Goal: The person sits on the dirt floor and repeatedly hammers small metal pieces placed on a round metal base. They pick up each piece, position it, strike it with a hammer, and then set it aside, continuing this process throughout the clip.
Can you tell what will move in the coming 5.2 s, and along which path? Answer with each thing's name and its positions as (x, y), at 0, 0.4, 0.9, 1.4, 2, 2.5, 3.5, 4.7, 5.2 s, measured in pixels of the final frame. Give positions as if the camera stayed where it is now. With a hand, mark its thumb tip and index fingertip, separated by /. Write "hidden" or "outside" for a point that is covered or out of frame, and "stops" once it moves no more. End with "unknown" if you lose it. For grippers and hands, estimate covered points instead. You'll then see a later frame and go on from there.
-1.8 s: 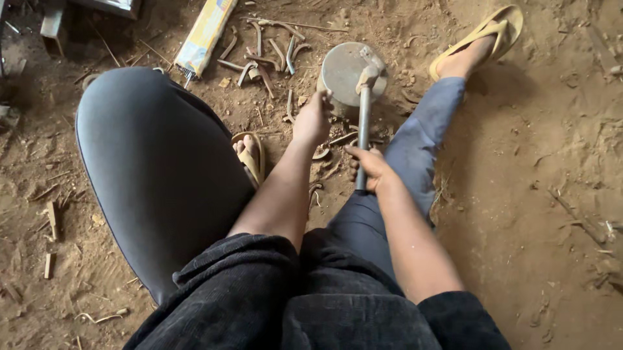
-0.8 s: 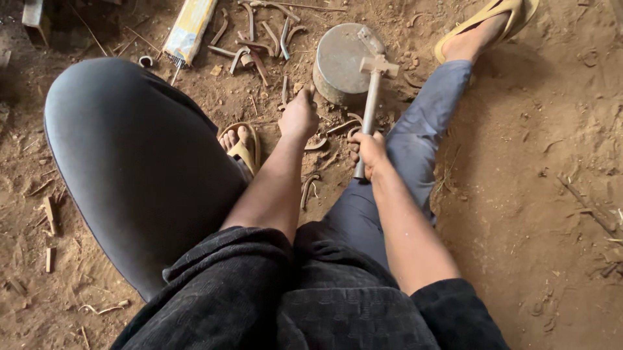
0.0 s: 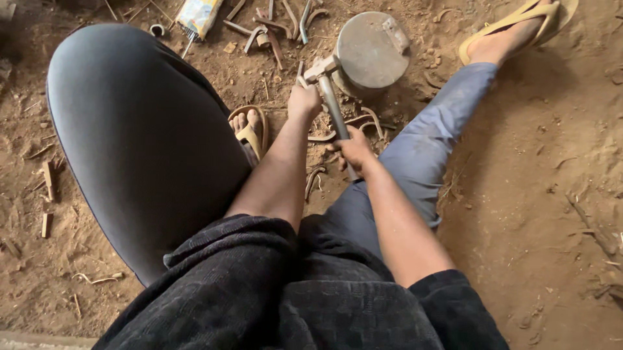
metal-handled hammer: (333, 107) (367, 77) (378, 100) (377, 102) (391, 85) (414, 55) (435, 22) (396, 142) (396, 141)
bent rusty metal rod: (303, 83) (299, 75) (303, 78) (309, 80) (311, 78) (313, 76) (294, 66) (363, 62) (359, 70)
left hand: (312, 80)/(311, 85) (306, 77)/(297, 79) (314, 86)/(301, 83) (314, 91)/(306, 88) (315, 91)/(306, 85) (318, 87)/(308, 82) (304, 70)/(289, 63) (356, 81)/(356, 65) (344, 77)/(344, 70)
right hand: (326, 140)/(330, 129) (342, 123)/(348, 120) (357, 115)/(361, 121) (353, 116)/(362, 121) (393, 107)/(385, 95) (419, 57)/(427, 45) outside (420, 151)/(421, 152) (436, 137)/(414, 142)

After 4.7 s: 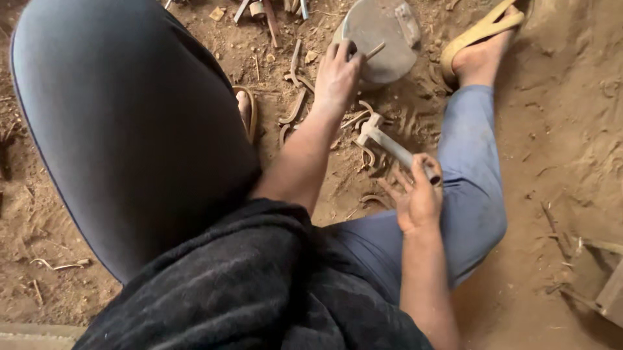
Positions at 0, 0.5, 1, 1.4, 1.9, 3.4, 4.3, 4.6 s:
metal-handled hammer: (394, 149) (396, 149) (397, 150) (396, 148) (396, 149) (374, 158) (383, 83) (399, 75)
left hand: (359, 74)/(361, 56) (347, 70)/(348, 62) (351, 53)/(344, 50) (358, 66)/(346, 48) (355, 54)/(347, 47) (356, 56)/(344, 64) (354, 56)/(346, 66) (352, 57)/(346, 69)
right hand: (419, 162)/(419, 161) (437, 150)/(414, 153) (429, 147)/(413, 152) (426, 149)/(413, 150) (424, 150)/(411, 149) (369, 159)/(371, 157) (380, 124)/(375, 132) (389, 124)/(395, 124)

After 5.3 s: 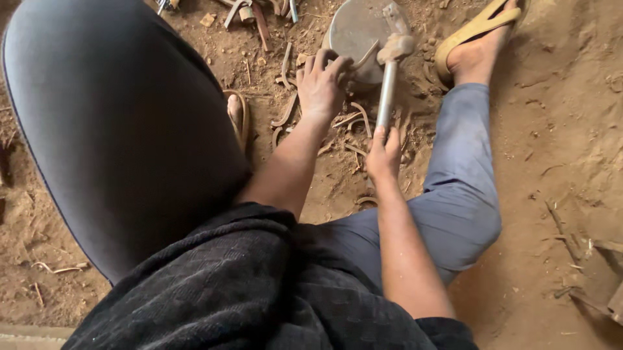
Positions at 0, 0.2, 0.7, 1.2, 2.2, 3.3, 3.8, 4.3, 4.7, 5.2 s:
metal-handled hammer: (387, 92) (388, 91) (401, 83) (420, 84) (387, 88) (395, 87) (433, 79) (428, 86) (404, 81) (386, 64)
bent rusty metal rod: (363, 59) (366, 58) (366, 58) (366, 58) (360, 62) (369, 56) (369, 55) (366, 53) (356, 50) (338, 45)
left hand: (352, 73)/(350, 63) (352, 73)/(352, 65) (344, 72)/(351, 68) (341, 72)/(348, 70) (350, 63)/(341, 53) (350, 66)/(352, 61) (348, 69)/(351, 64) (348, 78)/(350, 62) (349, 68)/(351, 51) (335, 41)/(331, 24)
right hand: (380, 126)/(377, 135) (380, 128)/(376, 137) (386, 122)/(390, 132) (400, 125)/(400, 134) (380, 128)/(380, 135) (385, 125)/(387, 130) (409, 123)/(401, 123) (407, 127)/(400, 137) (396, 118)/(399, 125) (292, 59)/(298, 71)

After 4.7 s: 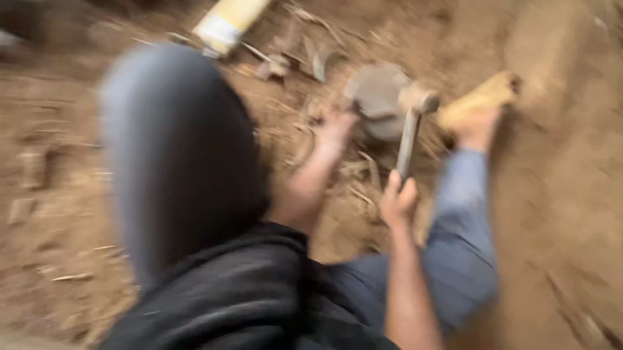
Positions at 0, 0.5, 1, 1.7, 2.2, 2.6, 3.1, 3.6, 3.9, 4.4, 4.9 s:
metal-handled hammer: (408, 141) (393, 125) (390, 139) (429, 120) (424, 127) (405, 134) (408, 134) (412, 134) (424, 125) (427, 122) (400, 134)
bent rusty metal rod: (369, 110) (356, 105) (359, 105) (375, 100) (371, 100) (366, 100) (371, 102) (375, 107) (377, 110) (378, 109) (371, 107)
left hand: (361, 124)/(364, 111) (352, 102)/(350, 89) (354, 99)/(344, 103) (368, 98)/(362, 108) (363, 100)/(357, 109) (358, 97)/(352, 106) (371, 121)/(365, 106) (365, 118)/(359, 121) (371, 120)/(361, 125) (371, 120)/(363, 126) (362, 122)/(360, 122)
right hand: (399, 172)/(401, 178) (311, 111)/(316, 121) (381, 148)/(378, 160) (408, 156)/(401, 161) (404, 163)/(399, 175) (391, 166)/(386, 177) (302, 102)/(306, 115) (399, 160)/(397, 172) (406, 160)/(407, 170) (409, 162)/(408, 167) (397, 164)/(393, 174)

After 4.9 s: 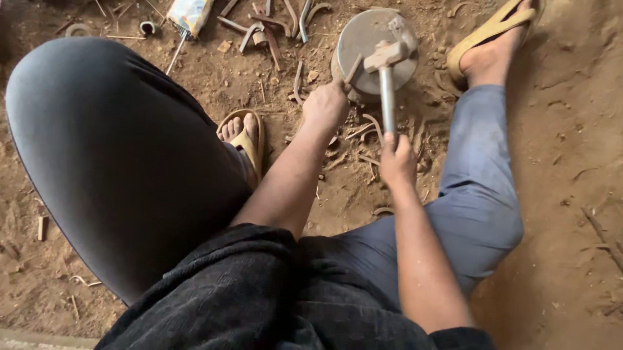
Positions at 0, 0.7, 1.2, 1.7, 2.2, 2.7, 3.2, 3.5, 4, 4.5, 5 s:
metal-handled hammer: (387, 97) (395, 114) (396, 112) (393, 112) (392, 111) (390, 111) (407, 73) (414, 74) (375, 82) (373, 78) (393, 103)
bent rusty metal rod: (352, 71) (250, 59) stops
hooked rusty metal rod: (297, 82) (297, 82) (297, 82) (297, 82) (300, 81) (350, 60) (356, 57) (356, 58) (349, 59) (350, 59) (339, 52)
left hand: (343, 91)/(342, 91) (297, 92)/(288, 93) (290, 94)/(282, 96) (297, 102)/(282, 105) (310, 84)/(303, 89) (342, 65)/(338, 82) (344, 67)/(341, 78) (346, 67)/(342, 78) (344, 68)/(342, 83) (346, 66)/(342, 82) (339, 59)/(332, 53)
right hand: (389, 131)/(387, 143) (401, 132)/(387, 148) (401, 131)/(388, 148) (398, 131)/(385, 146) (395, 128)/(383, 144) (387, 131)/(381, 143) (383, 118)/(402, 112) (393, 121)/(408, 125) (369, 129)/(381, 131) (368, 125)/(388, 117) (388, 130)/(386, 139)

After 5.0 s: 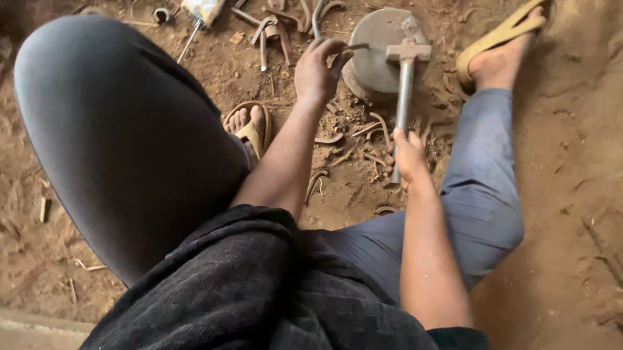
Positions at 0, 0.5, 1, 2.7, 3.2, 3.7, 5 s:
metal-handled hammer: (403, 102) (398, 103) (398, 105) hidden (393, 107) (394, 123) (391, 121)
hooked rusty metal rod: (352, 48) (379, 28) (357, 43) (342, 23) (344, 49) (345, 74) (355, 67)
left hand: (353, 53)/(346, 47) (381, 46)/(374, 39) (365, 48)/(355, 35) (347, 32)/(338, 34) (351, 76)/(347, 71) (341, 80)/(355, 85) (347, 78)/(342, 83)

